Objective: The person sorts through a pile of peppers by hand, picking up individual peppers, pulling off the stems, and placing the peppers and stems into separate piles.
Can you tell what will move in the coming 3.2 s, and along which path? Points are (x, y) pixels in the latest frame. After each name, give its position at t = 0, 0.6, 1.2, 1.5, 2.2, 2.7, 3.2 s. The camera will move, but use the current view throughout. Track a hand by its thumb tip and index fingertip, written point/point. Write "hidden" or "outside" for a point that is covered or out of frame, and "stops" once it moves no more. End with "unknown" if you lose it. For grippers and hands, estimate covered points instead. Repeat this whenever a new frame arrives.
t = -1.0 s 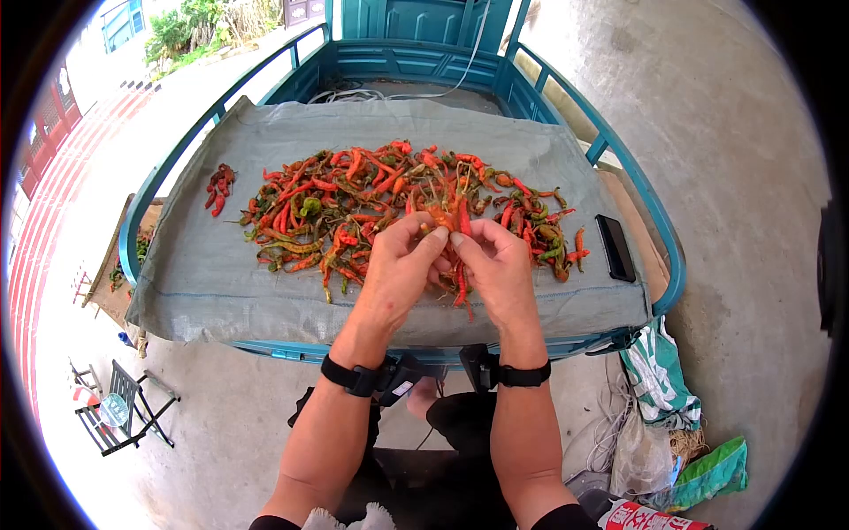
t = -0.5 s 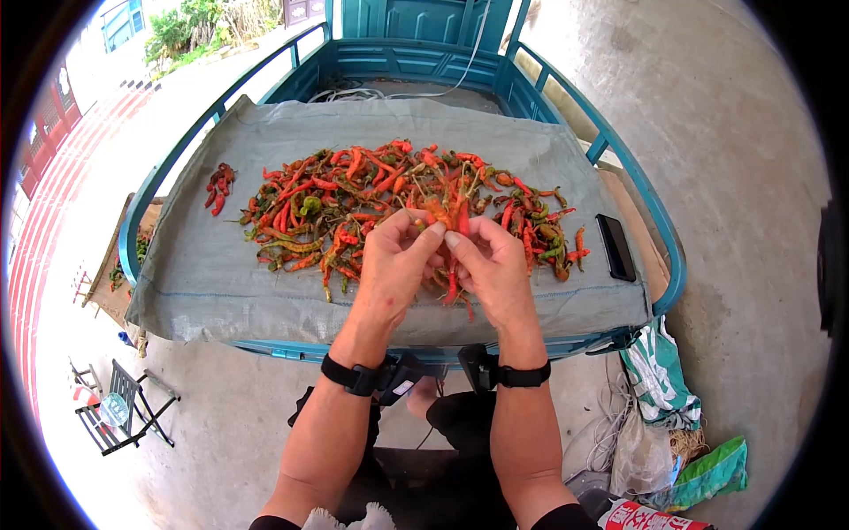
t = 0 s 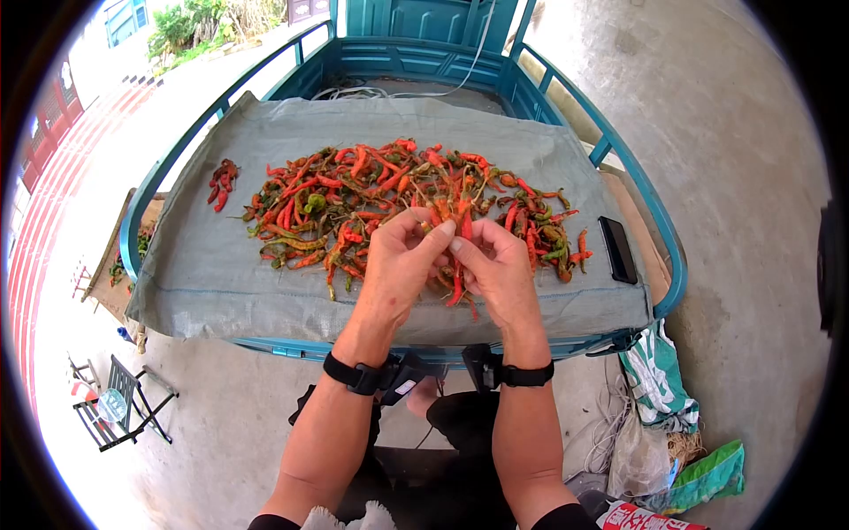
bunch of orange and green chili peppers: (442, 238) (439, 238) (431, 239) (417, 240) (411, 236) (419, 240) (429, 243)
long red chili pepper: (464, 233) (464, 232) (490, 215) (537, 168) hidden hidden hidden
left hand: (449, 221)/(447, 224) (448, 226)/(445, 228) (433, 217)/(428, 223) (414, 211)/(417, 219) (408, 212)/(408, 217) (414, 212)/(421, 217) (426, 223)/(439, 220)
right hand: (453, 238)/(456, 243) (458, 237)/(456, 248) (482, 212)/(479, 224) (527, 160)/(531, 172) (523, 163)/(523, 160) (421, 239)/(425, 214) (436, 237)/(444, 227)

